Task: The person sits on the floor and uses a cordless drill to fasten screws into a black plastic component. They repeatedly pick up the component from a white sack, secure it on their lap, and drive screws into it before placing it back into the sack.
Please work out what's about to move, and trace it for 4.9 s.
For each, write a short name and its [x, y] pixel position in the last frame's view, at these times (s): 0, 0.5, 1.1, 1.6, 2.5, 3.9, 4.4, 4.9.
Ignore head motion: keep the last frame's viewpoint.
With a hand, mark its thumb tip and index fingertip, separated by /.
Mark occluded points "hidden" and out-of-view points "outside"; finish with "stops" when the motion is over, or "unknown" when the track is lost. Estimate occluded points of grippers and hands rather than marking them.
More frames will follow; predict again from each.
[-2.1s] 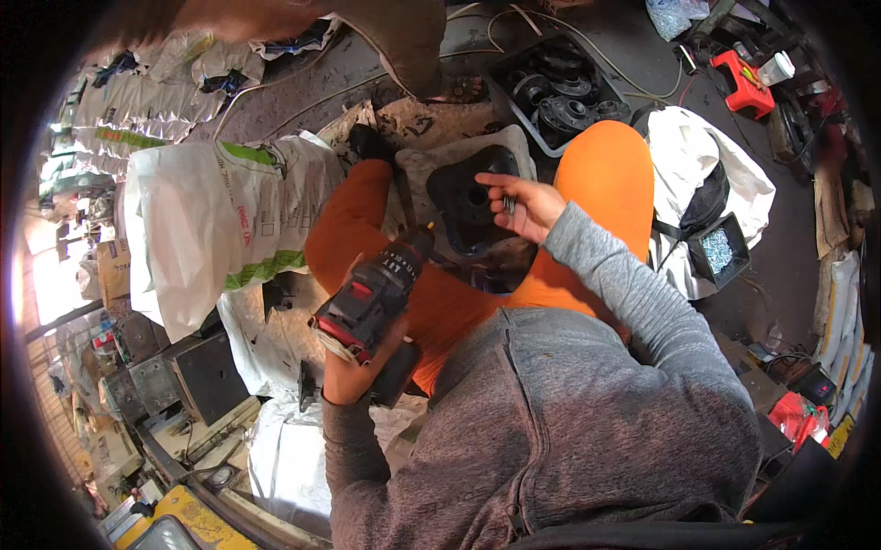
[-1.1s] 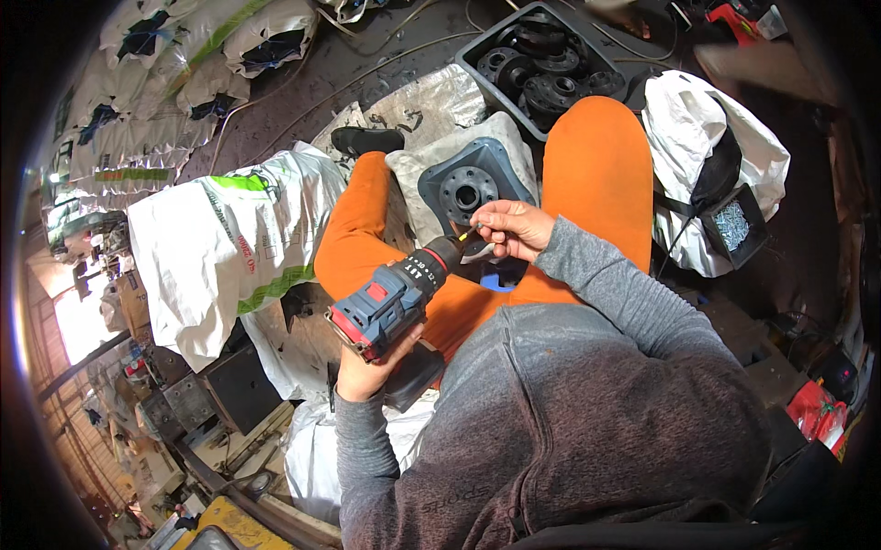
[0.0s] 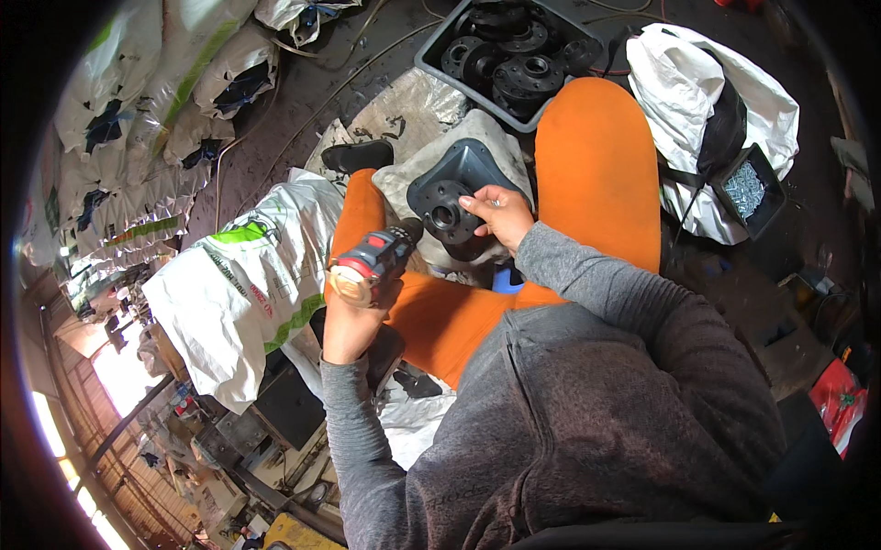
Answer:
grey and red cordless drill: [373, 261] [355, 254] [356, 253] [375, 239] [379, 303] [418, 304] [411, 271] [404, 273]
handful of silver screws: hidden hidden hidden hidden [511, 200] [509, 241] hidden hidden
left hand: [394, 287]/[389, 265] [379, 278]/[372, 263] [377, 281]/[374, 263] [392, 267]/[386, 250] [409, 326]/[403, 299] [434, 328]/[429, 301] [421, 302]/[413, 276] [414, 315]/[406, 283]
right hand: [458, 200]/[465, 208] [451, 198]/[458, 207] [452, 200]/[458, 209] [466, 208]/[478, 213] [500, 193]/[491, 182] [500, 220]/[489, 213] [469, 229]/[480, 233] [465, 239]/[486, 239]

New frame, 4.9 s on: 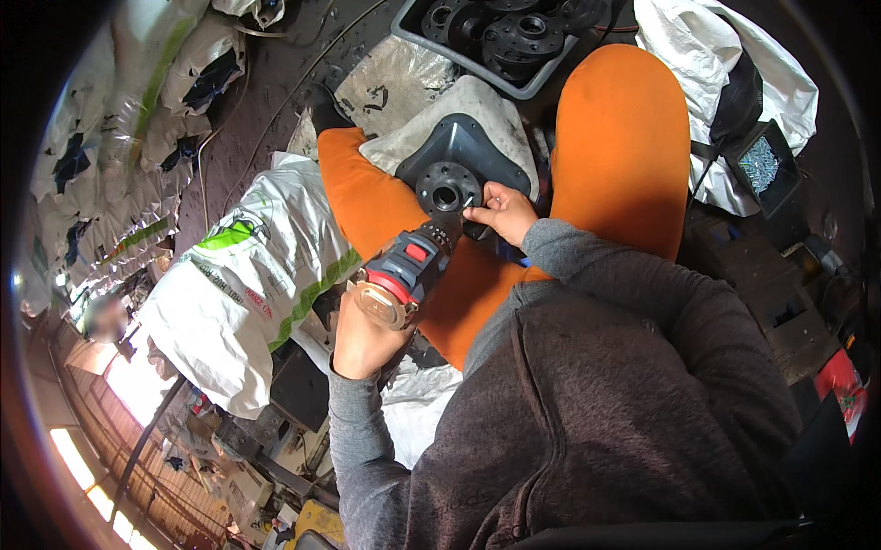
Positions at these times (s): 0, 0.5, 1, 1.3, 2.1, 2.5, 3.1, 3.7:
grey and red cordless drill: [403, 268] [406, 261] [406, 251] [401, 256] [366, 259] [367, 230] [350, 204] [378, 226]
black plastic horn-shaped component: [464, 168] [462, 168] [462, 158] [456, 150] [450, 164] stops
black round flange with holes: [447, 192] [447, 194] [449, 183] [443, 174] [445, 193] stops
left hand: [418, 312]/[407, 279] [418, 305]/[406, 269] [415, 293]/[410, 261] [417, 294]/[406, 259] [388, 287]/[381, 266] [387, 271]/[374, 243] [368, 242]/[361, 209] [385, 266]/[374, 246]
right hand: [464, 216]/[487, 214] [461, 216]/[487, 216] [465, 202]/[489, 209] [484, 179]/[488, 170] [448, 157]/[455, 162] [450, 162]/[450, 166] [449, 166]/[462, 174] [448, 170]/[460, 177]

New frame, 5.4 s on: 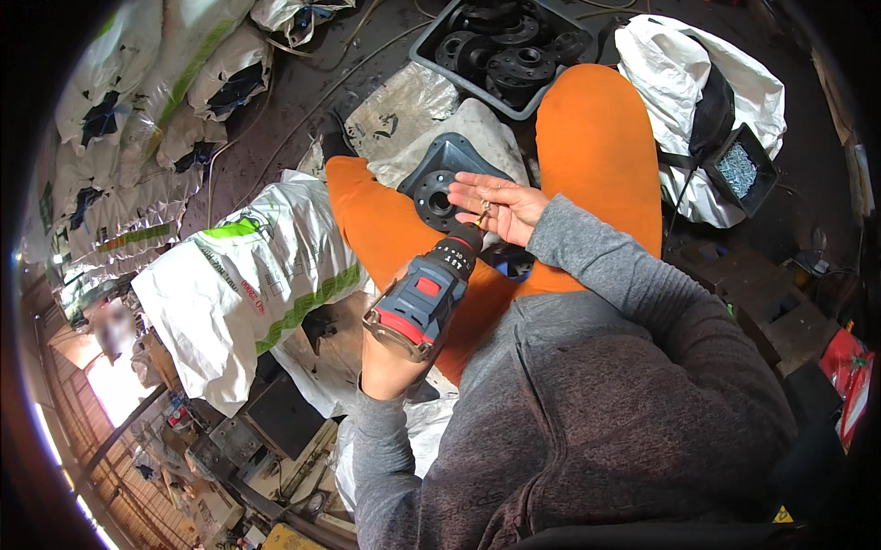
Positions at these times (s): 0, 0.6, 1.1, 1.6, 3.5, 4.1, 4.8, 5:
grey and red cordless drill: [421, 296] [452, 304] [397, 271] [399, 251] [414, 301] [409, 299] [384, 302] [386, 293]
left hand: [447, 315]/[439, 287] [453, 329]/[432, 258] [416, 293]/[411, 268] [412, 285]/[406, 248] [436, 314]/[427, 286] [429, 314]/[420, 285] [404, 316]/[399, 290] [400, 311]/[394, 287]
right hand: [481, 187]/[461, 177] [476, 193]/[460, 194] [480, 172]/[477, 175] [457, 180]/[460, 193] [461, 195]/[453, 196] [460, 191]/[460, 202] [479, 190]/[471, 197] [473, 182]/[476, 189]

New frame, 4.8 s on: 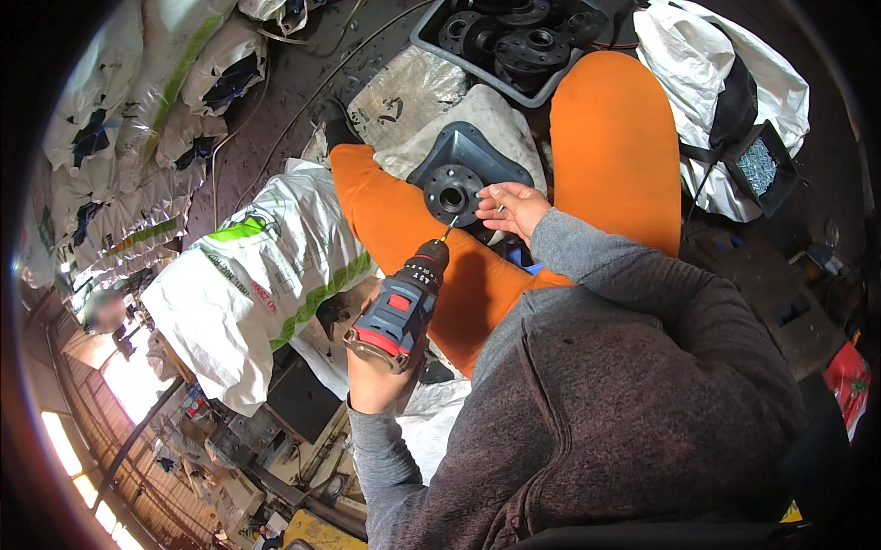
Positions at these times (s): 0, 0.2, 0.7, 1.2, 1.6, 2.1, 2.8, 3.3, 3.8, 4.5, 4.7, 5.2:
grey and red cordless drill: [398, 309] [399, 299] [409, 286] [419, 289] [440, 296] [480, 315] stops
black plastic horn-shaped component: [468, 170] [466, 170] [465, 168] [467, 167] [465, 169] [318, 316] hidden hidden hidden hidden hidden hidden
black round flange with holes: [453, 195] [454, 196] [453, 198] [455, 200] [461, 185] [358, 308] hidden hidden hidden hidden hidden hidden
black plastic horn-shaped component: hidden hidden hidden hidden hidden hidden hidden hidden [152, 391] [474, 178] [465, 170] [465, 170]
black round flange with holes: hidden hidden hidden hidden hidden hidden hidden hidden [469, 32] [466, 161] [461, 175] [464, 171]
left hand: [418, 327]/[413, 302] [414, 320]/[407, 297] [421, 312]/[408, 269] [430, 307]/[424, 267] [459, 330]/[441, 293] [359, 347]/[333, 322] [326, 345]/[329, 341] [209, 337]/[205, 335] [184, 391]/[176, 397] [522, 216]/[518, 186] [458, 272]/[462, 249] [478, 334]/[464, 295]
right hand: [490, 186]/[482, 193] [484, 178]/[487, 184] [466, 188]/[474, 197] [464, 194]/[477, 204] [472, 174]/[486, 183] [369, 261]/[360, 251] [511, 128]/[500, 121] [528, 45]/[520, 46] [481, 39]/[471, 28] [470, 137]/[476, 134] [462, 158]/[475, 153] [465, 147]/[479, 134]

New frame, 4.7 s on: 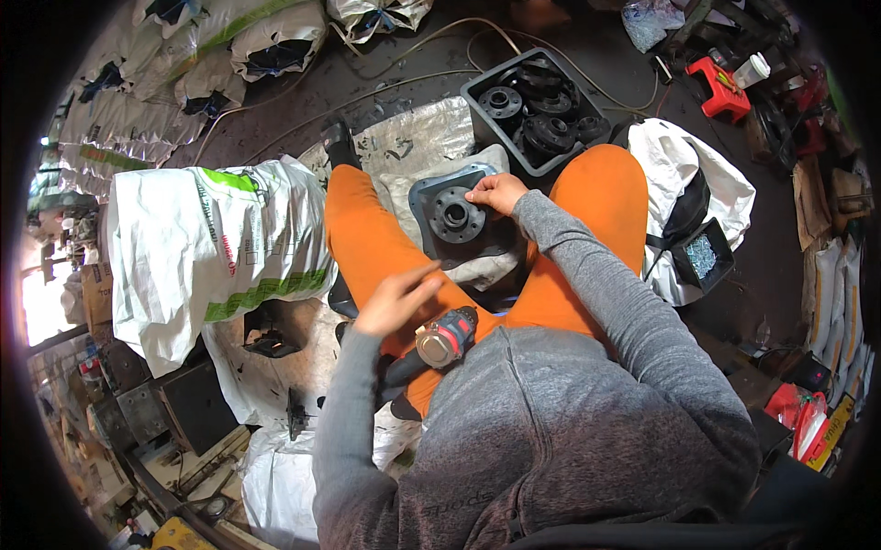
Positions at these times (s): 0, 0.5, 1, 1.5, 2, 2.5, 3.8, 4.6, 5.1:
grey and red cordless drill: [443, 340] [446, 332] [388, 318] [392, 316] [392, 311] [363, 239] [364, 210] [383, 223] [371, 215]
black round flange with holes: [456, 214] [460, 211] [460, 209] [460, 209] [460, 209] [448, 221] [437, 217] [446, 223] [435, 211]
left hand: [441, 286]/[443, 272] [440, 353]/[436, 313] [413, 338]/[408, 301] [416, 342]/[414, 305] [412, 345]/[411, 303] [385, 268]/[385, 240] [378, 245]/[380, 222] [387, 249]/[394, 230] [381, 255]/[383, 230]
right hand: [464, 199]/[473, 200] [472, 190]/[483, 186] [476, 250]/[457, 199] [476, 258]/[453, 203] [477, 265]/[437, 221] [467, 214]/[478, 205] [449, 203]/[450, 200] [460, 214]/[466, 210] [439, 204]/[450, 196]

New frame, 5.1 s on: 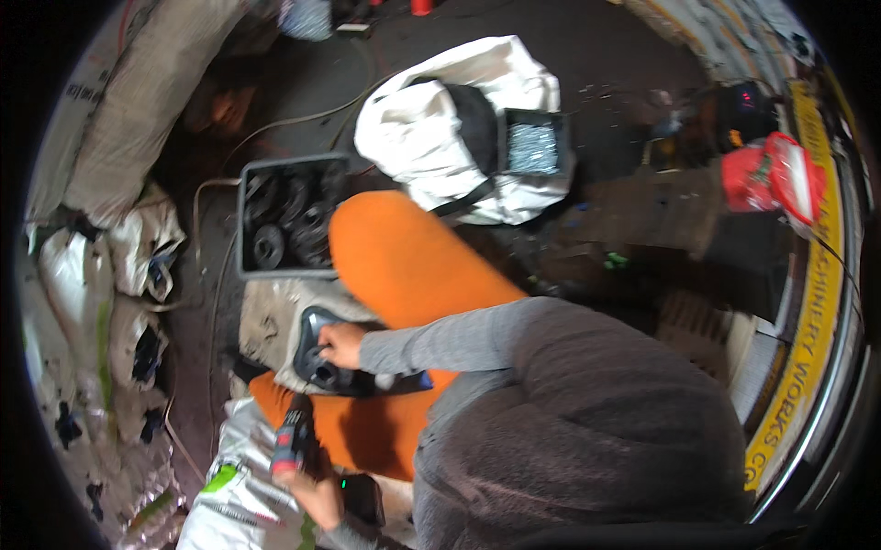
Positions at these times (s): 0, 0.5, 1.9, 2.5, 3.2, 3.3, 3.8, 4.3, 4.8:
grey and red cordless drill: [293, 440] [411, 452] [412, 447] [412, 446] [409, 445] [409, 445] [374, 477] [368, 498] [388, 481]
handful of silver screws: hidden hidden hidden [537, 139] [552, 123] [551, 129] [490, 157] [369, 370] [392, 377]
left hand: [325, 455]/[308, 440] [420, 449]/[405, 438] [428, 448]/[413, 436] [425, 452]/[410, 440] [425, 453]/[408, 442] [425, 453]/[408, 442] [402, 482]/[384, 472] [392, 491]/[372, 483] [406, 482]/[366, 465]
right hand: [322, 359]/[322, 343] [512, 144]/[507, 130] [521, 154]/[518, 140] [529, 127]/[526, 125] [561, 105]/[552, 103] [558, 109]/[549, 106] [483, 140]/[456, 126] [343, 370]/[330, 387] [363, 385]/[355, 397]

